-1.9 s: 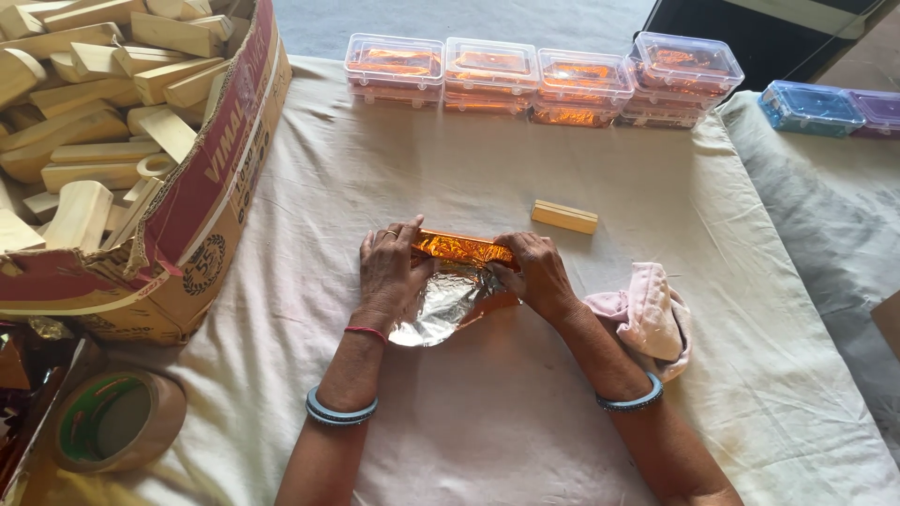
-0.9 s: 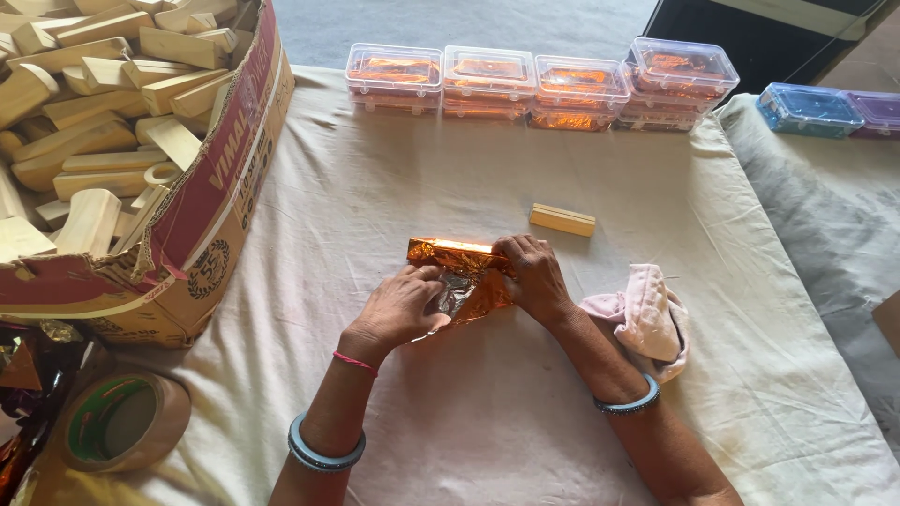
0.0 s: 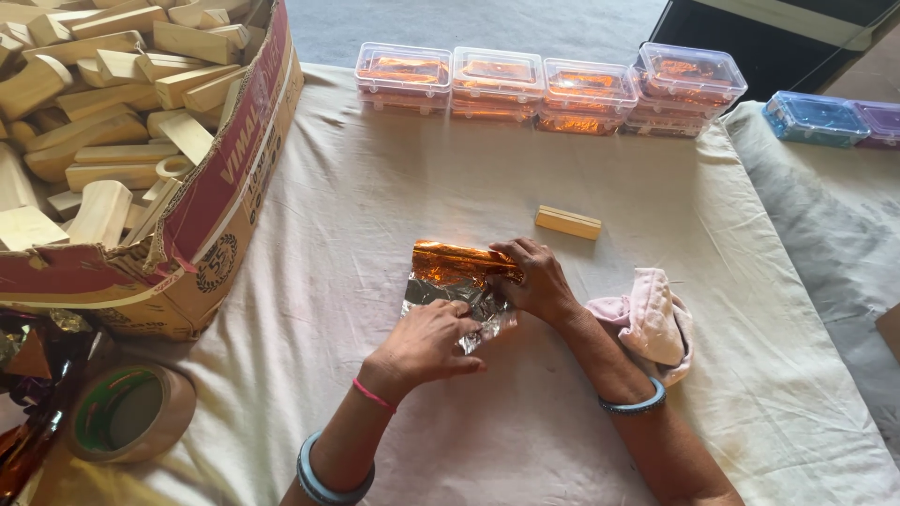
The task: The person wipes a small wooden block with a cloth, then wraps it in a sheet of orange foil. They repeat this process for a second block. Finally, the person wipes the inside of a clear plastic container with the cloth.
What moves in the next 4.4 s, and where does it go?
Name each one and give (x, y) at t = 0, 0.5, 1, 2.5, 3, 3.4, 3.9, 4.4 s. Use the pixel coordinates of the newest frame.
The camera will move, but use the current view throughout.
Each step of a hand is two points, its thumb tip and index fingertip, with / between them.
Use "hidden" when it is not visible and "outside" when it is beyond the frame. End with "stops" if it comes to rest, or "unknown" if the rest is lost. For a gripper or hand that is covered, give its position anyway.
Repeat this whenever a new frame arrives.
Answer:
block wrapped in orange foil: (463, 278) (473, 283) (472, 286) (481, 270) (477, 273) (478, 276) (474, 271) (469, 281)
left hand: (481, 368)/(474, 334) (500, 371)/(495, 328) (495, 371)/(496, 331) (449, 276)/(473, 246) (440, 325)/(420, 326) (457, 259)/(456, 244) (448, 268)/(446, 257) (450, 278)/(446, 258)
right hand: (491, 278)/(492, 247) (504, 270)/(501, 247) (487, 279)/(491, 245) (495, 264)/(496, 245) (493, 267)/(497, 246) (495, 270)/(496, 252) (486, 273)/(490, 253) (484, 288)/(493, 268)

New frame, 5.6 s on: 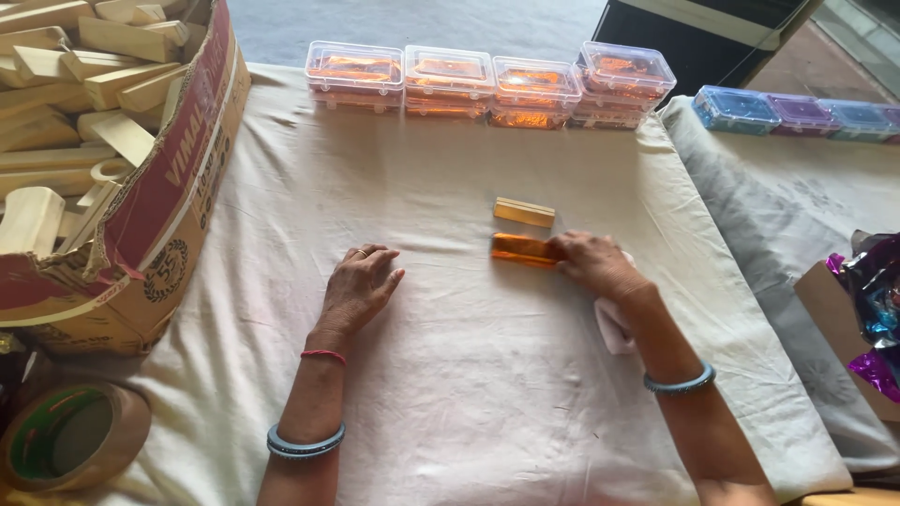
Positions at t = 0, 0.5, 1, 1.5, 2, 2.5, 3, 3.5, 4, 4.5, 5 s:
block wrapped in orange foil: (541, 253) (600, 234) stops
small wooden block: (525, 212) (527, 211) (429, 276) (431, 286) (435, 284) (434, 282) (436, 284) (437, 284) (435, 281) (481, 234) (501, 235)
orange and silver foil sheet: hidden hidden hidden outside outside outside outside outside outside (344, 281) (384, 277)
left hand: (401, 271)/(396, 256) (400, 276)/(395, 262) (402, 266)/(402, 258) (177, 310)/(174, 294) outside outside outside outside (99, 325)/(90, 350) (427, 303)/(428, 297) (435, 306)/(444, 282)
right hand: (551, 265)/(549, 252) (553, 222)/(547, 199) (432, 276)/(435, 261) (435, 289)/(436, 266) (438, 290)/(440, 267) (438, 290)/(440, 264) (438, 290)/(441, 268) (439, 290)/(441, 267) (435, 288)/(435, 265) (481, 243)/(487, 228) (472, 232)/(463, 224)

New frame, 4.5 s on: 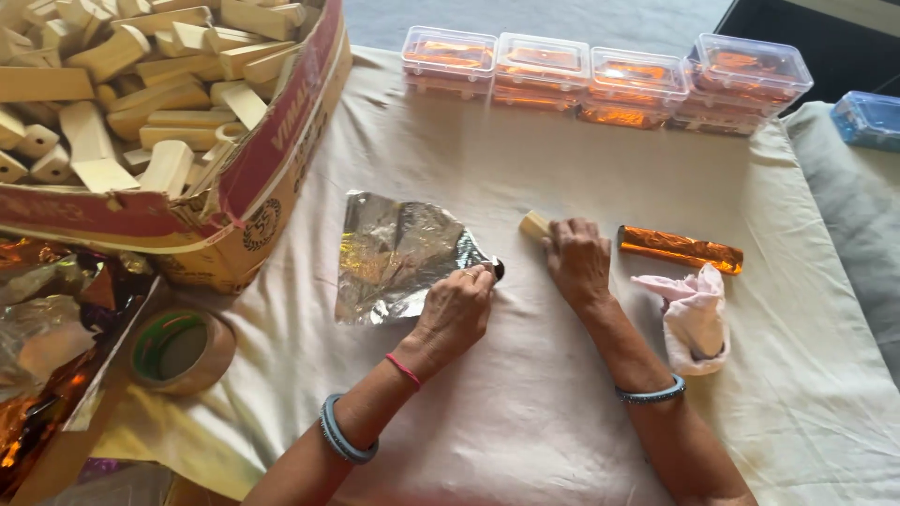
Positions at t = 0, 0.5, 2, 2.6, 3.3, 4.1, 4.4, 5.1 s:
small wooden block: (546, 232) (566, 235) (566, 235) (566, 231) (530, 228) (492, 247) (495, 247) (527, 234)
orange and silver foil sheet: (408, 257) (444, 258) (485, 288) (484, 278) (494, 294) (497, 287) (504, 293) (533, 269)
left hand: (482, 290)/(484, 285) (489, 293)/(501, 271) (464, 280)/(457, 247) (511, 310)/(506, 264) (521, 329)/(523, 273) (439, 244)/(428, 222) (453, 248)/(427, 208) (487, 241)/(465, 197)
right hand: (545, 241)/(553, 227) (536, 229)/(529, 220) (525, 298)/(510, 269) (565, 238)/(575, 222) (537, 239)/(543, 218) (496, 248)/(500, 236) (526, 238)/(538, 211) (559, 217)/(563, 206)

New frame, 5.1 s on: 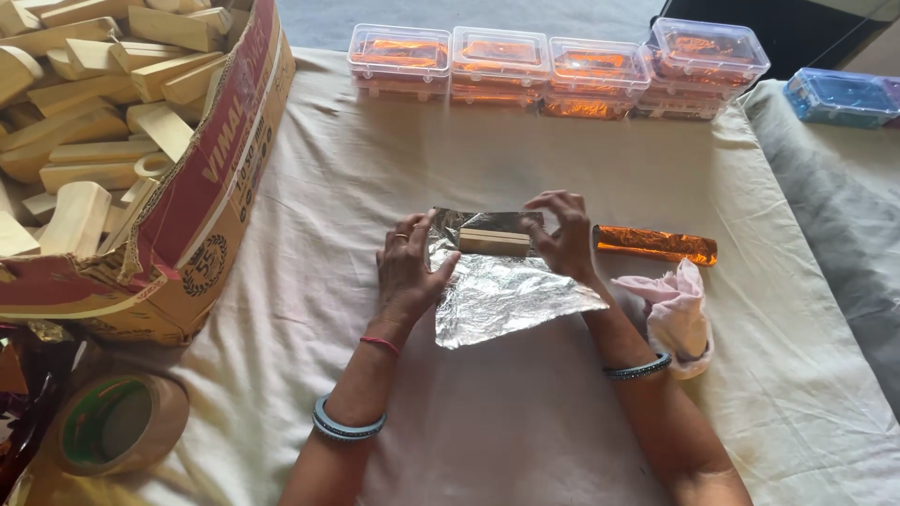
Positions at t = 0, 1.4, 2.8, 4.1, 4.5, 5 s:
orange and silver foil sheet: (503, 278) (488, 262) (498, 294) (495, 314) stops
left hand: (453, 254)/(424, 208) (449, 286)/(461, 245) (464, 282)/(479, 259) (469, 255)/(464, 231) (468, 259)/(465, 240) (468, 264)/(465, 242)
right hand: (525, 220)/(529, 208) (514, 235)/(510, 228) (535, 242)/(533, 237) (522, 262)/(523, 247) (542, 259)/(540, 250) (515, 266)/(512, 243)

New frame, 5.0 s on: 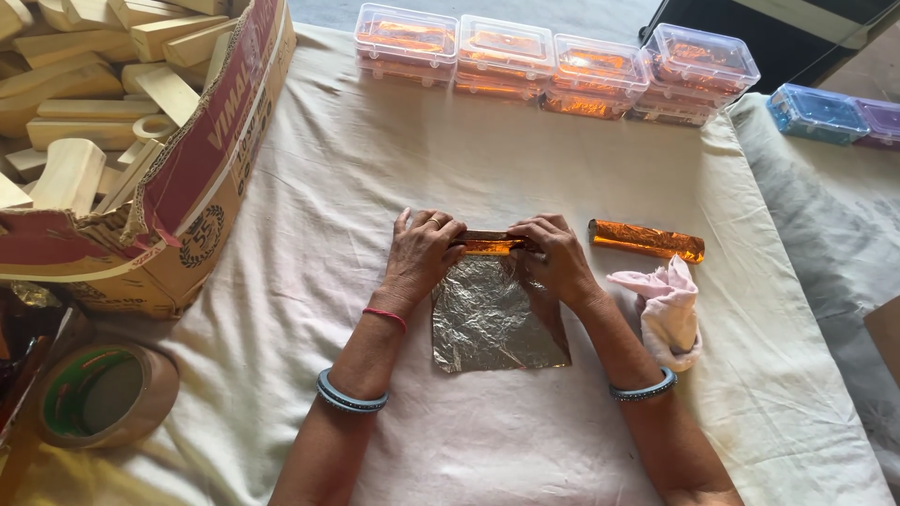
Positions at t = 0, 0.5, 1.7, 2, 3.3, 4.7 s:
orange and silver foil sheet: (496, 299) (496, 298) (494, 285) (499, 288) (495, 281) (491, 284)

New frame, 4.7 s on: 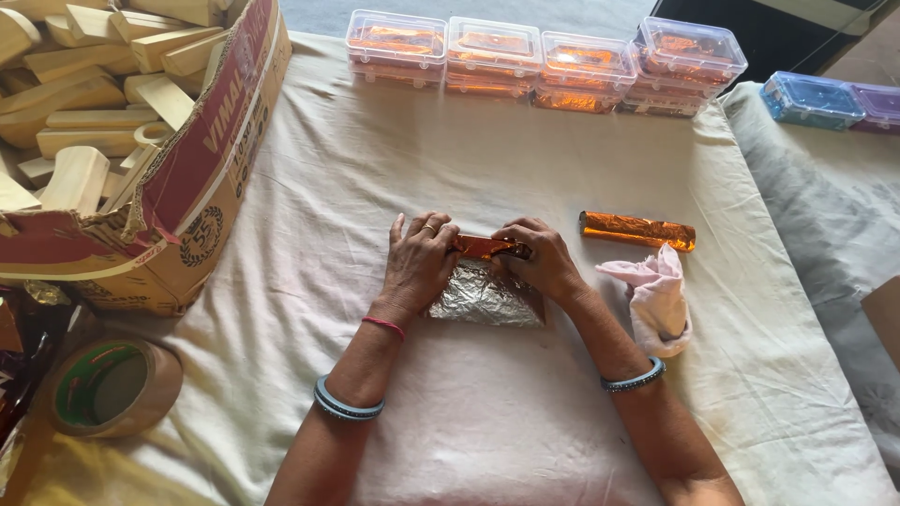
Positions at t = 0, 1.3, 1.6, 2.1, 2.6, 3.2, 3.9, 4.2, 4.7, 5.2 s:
orange and silver foil sheet: (485, 280) (475, 271) (482, 269) (488, 278) (479, 276) (476, 268) (472, 267) (468, 268) (471, 276) (482, 226)
left hand: (457, 255)/(457, 225) (422, 238)/(427, 232) (457, 241)/(456, 221) (463, 260)/(460, 245) (460, 260)/(459, 239) (455, 261)/(459, 228) (458, 259)/(454, 254) (457, 265)/(450, 262) (458, 277)/(459, 266) (455, 278)/(448, 209)
right hand: (501, 260)/(496, 236) (498, 258)/(497, 241) (502, 258)/(499, 242) (491, 258)/(501, 249) (492, 259)/(490, 243) (492, 266)/(492, 243) (486, 271)/(478, 259) (483, 277)/(477, 257) (482, 285)/(474, 266) (499, 234)/(493, 222)

